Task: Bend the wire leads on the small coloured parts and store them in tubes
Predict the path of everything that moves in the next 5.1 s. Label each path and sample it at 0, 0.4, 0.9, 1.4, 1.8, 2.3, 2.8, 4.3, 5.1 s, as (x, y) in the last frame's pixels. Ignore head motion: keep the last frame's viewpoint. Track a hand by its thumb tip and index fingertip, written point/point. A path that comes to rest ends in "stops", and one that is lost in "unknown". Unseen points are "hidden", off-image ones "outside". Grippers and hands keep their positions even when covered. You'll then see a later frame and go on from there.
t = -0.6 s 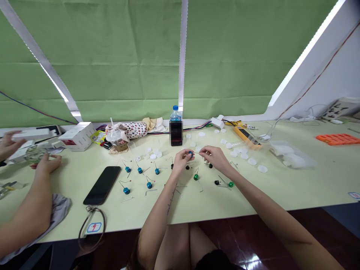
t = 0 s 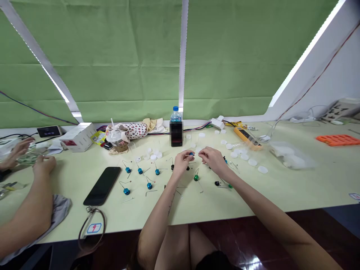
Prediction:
small blue part with wire leads: (192, 154) (193, 161) (193, 160) (193, 161) (192, 157) hidden hidden hidden hidden
left hand: (194, 155)/(195, 155) (195, 156)/(196, 160) (195, 155)/(195, 159) (195, 156)/(195, 160) (194, 155)/(194, 158) (194, 157)/(198, 160) (192, 155)/(193, 158) (191, 158)/(193, 157) (188, 161)/(191, 162)
right hand: (201, 155)/(199, 157) (203, 159)/(199, 157) (201, 157)/(198, 156) (201, 157)/(199, 158) (200, 152)/(202, 162) (201, 153)/(208, 160) (206, 153)/(201, 155) (193, 162)/(195, 164) (195, 165)/(193, 163)

